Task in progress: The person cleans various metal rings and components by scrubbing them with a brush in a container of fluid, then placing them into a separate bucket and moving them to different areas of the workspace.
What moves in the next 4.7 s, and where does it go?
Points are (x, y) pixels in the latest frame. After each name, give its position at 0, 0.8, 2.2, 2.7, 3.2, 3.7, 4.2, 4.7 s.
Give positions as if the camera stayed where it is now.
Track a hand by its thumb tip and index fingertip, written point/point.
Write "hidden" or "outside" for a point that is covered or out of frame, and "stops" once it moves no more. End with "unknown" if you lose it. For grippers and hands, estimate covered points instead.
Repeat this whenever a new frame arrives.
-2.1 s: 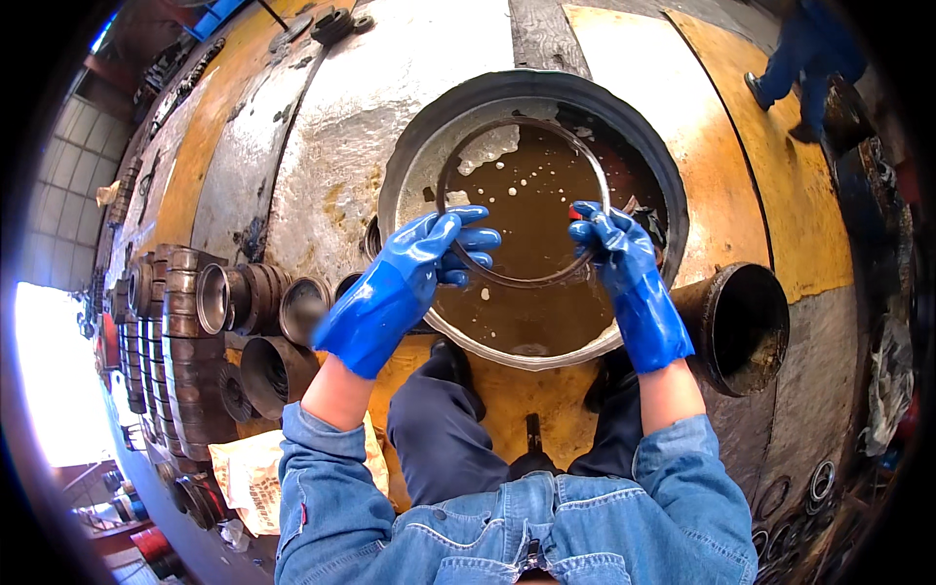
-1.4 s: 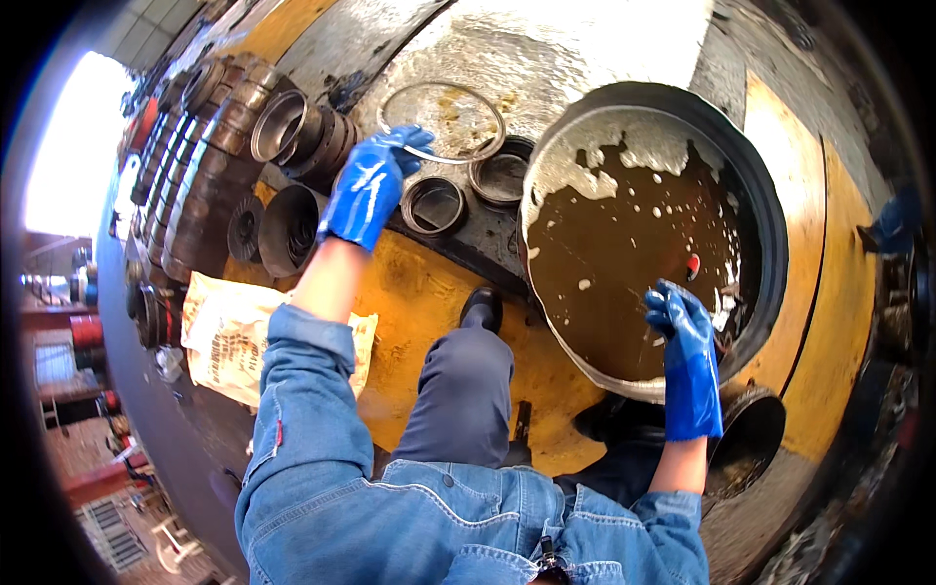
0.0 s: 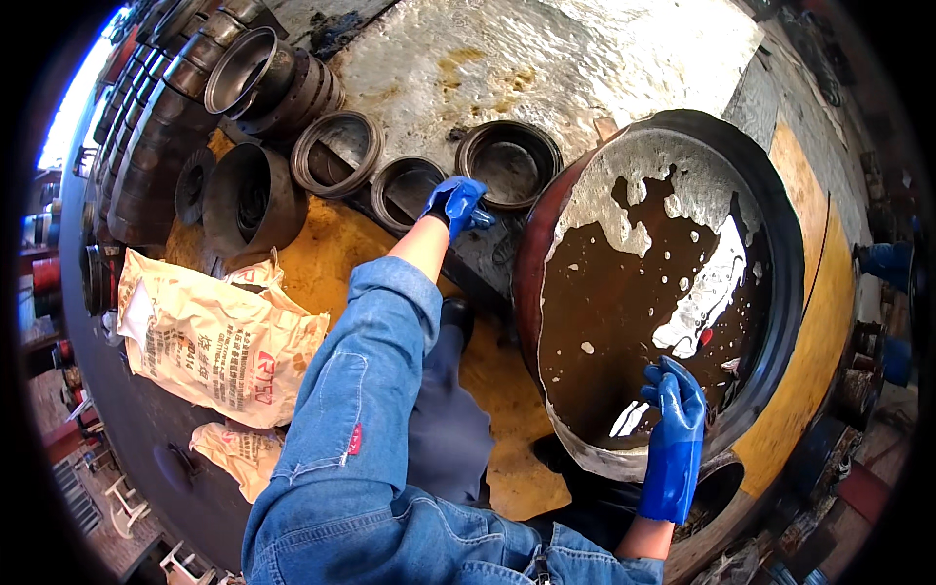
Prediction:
thick greasy metal ring: hidden hidden hidden hidden hidden (712, 508) (680, 549) (671, 546)
left hand: (488, 189)/(489, 204) (458, 152)/(460, 168) (574, 409)/(570, 380) (582, 411)/(579, 386) (582, 413)/(577, 389) (597, 402)/(595, 379) (599, 385)/(593, 367) (595, 380)/(586, 366)
right hand: (669, 377)/(665, 361) (661, 392)/(642, 384) (651, 453)/(655, 446) (671, 462)/(669, 467) (655, 462)/(658, 461) (708, 527)/(700, 520) (669, 572)/(663, 560) (662, 568)/(655, 556)

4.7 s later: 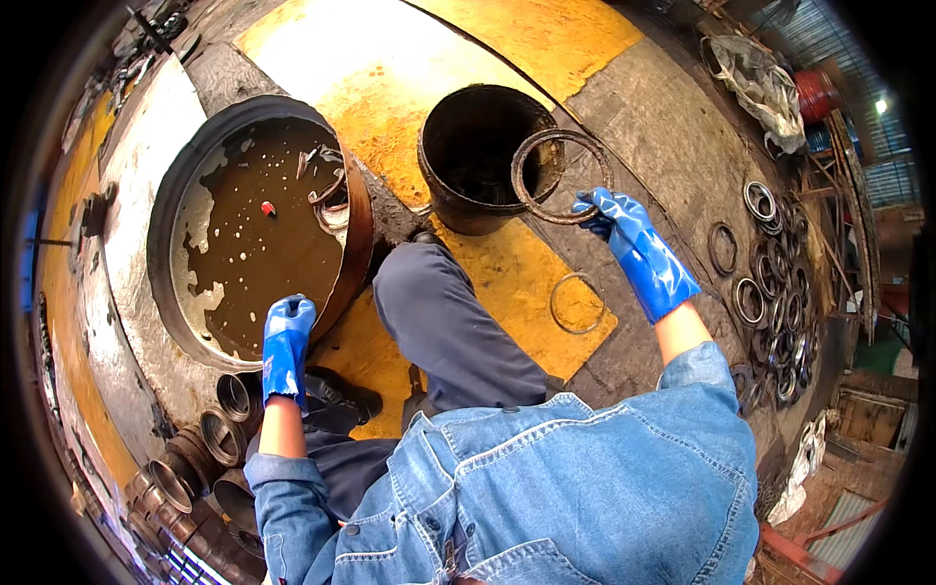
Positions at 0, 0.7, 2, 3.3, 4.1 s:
thick greasy metal ring: (562, 177) (500, 136) (299, 87) hidden hidden
left hand: (306, 302)/(306, 305) (308, 300)/(310, 301) (309, 317)/(305, 314) (316, 329)/(311, 328) (317, 317)/(312, 316)
right hand: (597, 188)/(582, 196) (529, 132)/(520, 142) (303, 78)/(312, 84) (503, 161)/(507, 155) (287, 104)/(301, 99)

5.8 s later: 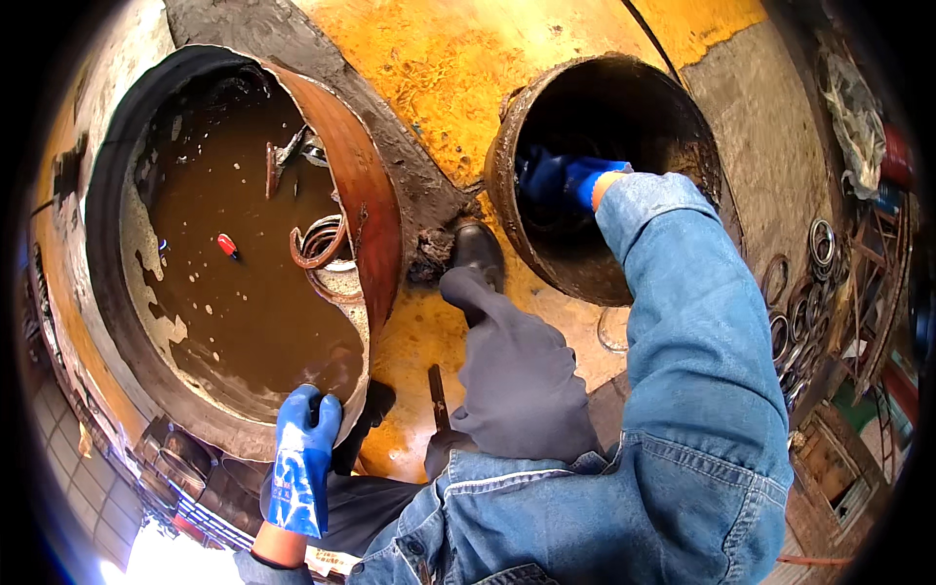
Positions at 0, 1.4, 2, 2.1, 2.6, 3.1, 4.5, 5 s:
left hand: (329, 398)/(323, 403) (331, 375)/(321, 362) (324, 382)/(319, 377) (324, 387)/(318, 386) (327, 391)/(321, 391) (321, 383)/(319, 380) (326, 390)/(319, 388) (322, 381)/(318, 381)
right hand: (527, 180)/(521, 166) (184, 129)/(193, 86) (584, 153)/(576, 137) (550, 145)/(547, 137) (566, 126)/(566, 133) (269, 168)/(305, 112) (603, 151)/(617, 151) (584, 154)/(583, 149)

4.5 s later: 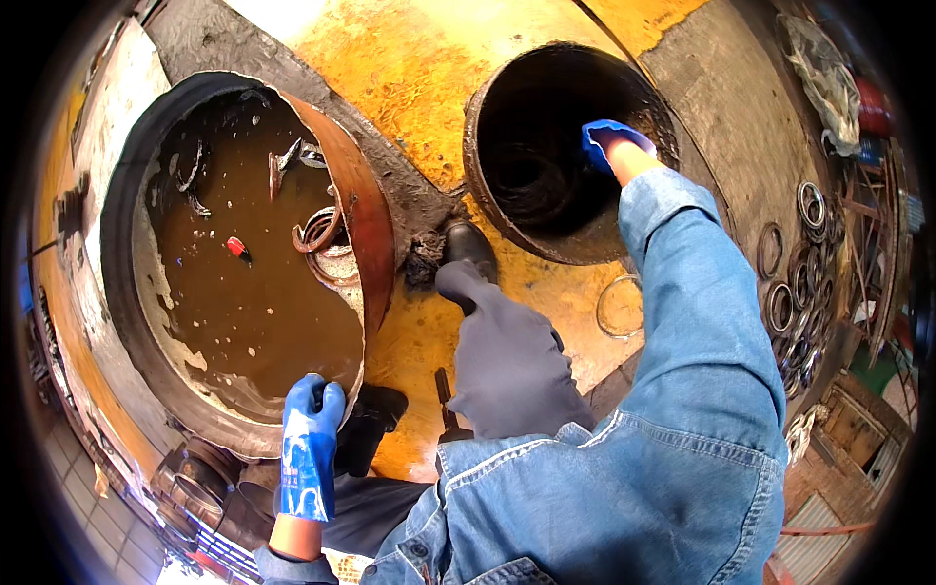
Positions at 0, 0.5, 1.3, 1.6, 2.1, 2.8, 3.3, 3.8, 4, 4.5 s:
brush with red-tipped handle: (238, 249) (238, 249) (238, 249) (238, 249) (240, 244) (241, 238) (173, 273) (183, 404) (172, 332) (269, 232)
thin greasy metal ring: hidden hidden (616, 91) (411, 122) (185, 373) (193, 380) (233, 357) (258, 341) (253, 347) (240, 348)
left hand: (333, 387)/(326, 387) (329, 378)/(326, 381) (329, 370)/(323, 366) (312, 374)/(308, 350) (202, 414)/(203, 381) (201, 420)/(194, 397) (210, 395)/(207, 370) (228, 392)/(223, 365) (218, 384)/(216, 357) (223, 399)/(218, 368)
right hand: (574, 142)/(589, 142) (554, 145)/(555, 142) (699, 82)/(684, 80) (552, 70)/(522, 65) (195, 332)/(196, 328) (282, 288)/(284, 255) (181, 312)/(194, 281) (221, 427)/(217, 405) (193, 366)/(207, 353) (275, 270)/(281, 251)

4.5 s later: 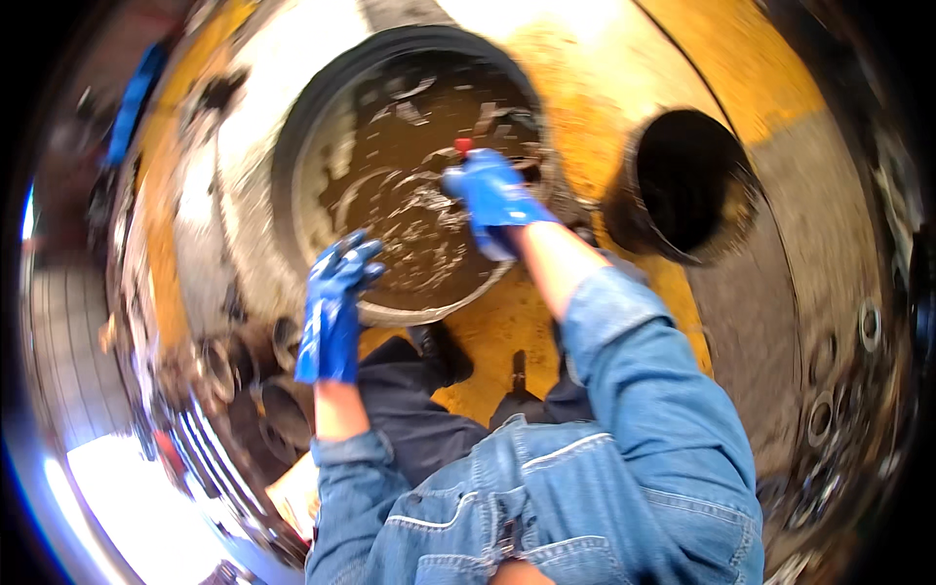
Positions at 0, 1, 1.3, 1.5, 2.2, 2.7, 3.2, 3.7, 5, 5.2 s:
brush with red-tipped handle: (464, 155) (464, 154) (390, 183) (373, 215) (440, 241) (423, 199) (445, 166) (382, 178) (416, 198) (449, 166)
thin greasy metal ring: (392, 227) (390, 213) (403, 228) (401, 231) (375, 249) (350, 238) (369, 250) (380, 217) (375, 250) (383, 243)
left hand: (355, 255)/(357, 237) (369, 240)/(372, 228) (351, 236)/(371, 227) (347, 231)/(371, 223) (331, 242)/(346, 231) (303, 244)/(316, 231) (316, 244)/(332, 233) (338, 229)/(353, 226) (330, 220)/(342, 208) (340, 224)/(347, 211)
right hand: (455, 183)/(460, 175) (441, 174)/(458, 172) (384, 169)/(384, 189) (364, 209)/(369, 220) (428, 252)/(445, 251) (401, 212)/(405, 212) (419, 172)/(426, 170) (382, 166)/(378, 169) (414, 201)/(408, 194) (416, 171)/(403, 159)

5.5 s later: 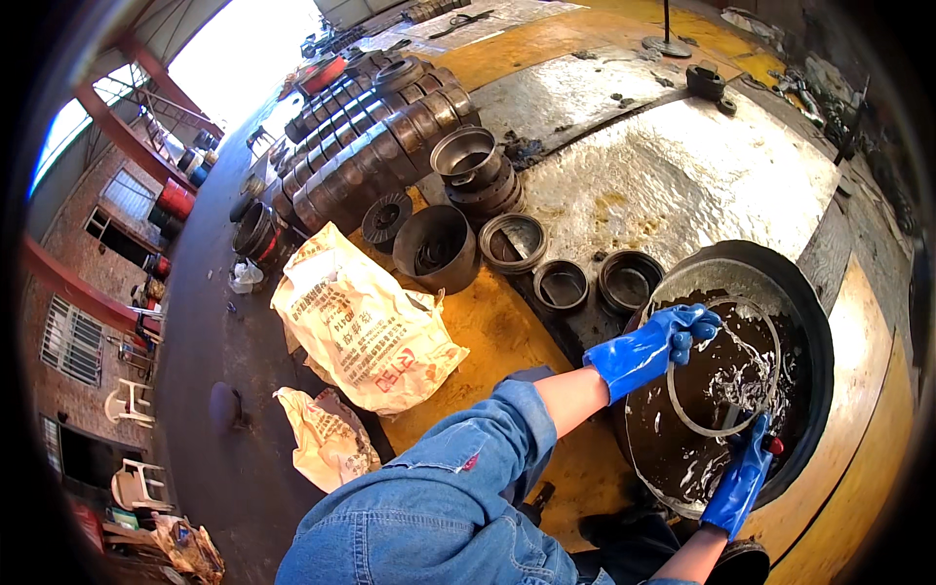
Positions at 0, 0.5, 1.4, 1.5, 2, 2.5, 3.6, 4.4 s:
brush with red-tipped handle: (769, 443) (754, 424) (688, 412) (680, 423) (711, 398) (743, 407) (704, 409) (723, 401)
thin greasy metal ring: (724, 366) (726, 372) (701, 389) (701, 387) (683, 409) (691, 413) (691, 408) (685, 406)
left hand: (700, 308)/(713, 319) (697, 310)/(707, 329) (692, 356)/(697, 359) (687, 357)/(692, 358) (682, 377)/(691, 374) (687, 381)/(690, 372) (690, 359)/(685, 375) (692, 363)/(686, 365)
right hand: (767, 419)/(753, 413) (763, 419)/(761, 413) (675, 419)/(681, 409) (673, 416)/(679, 411) (713, 391)/(714, 380) (743, 400)/(736, 400) (699, 400)/(691, 396) (727, 406)/(709, 413)

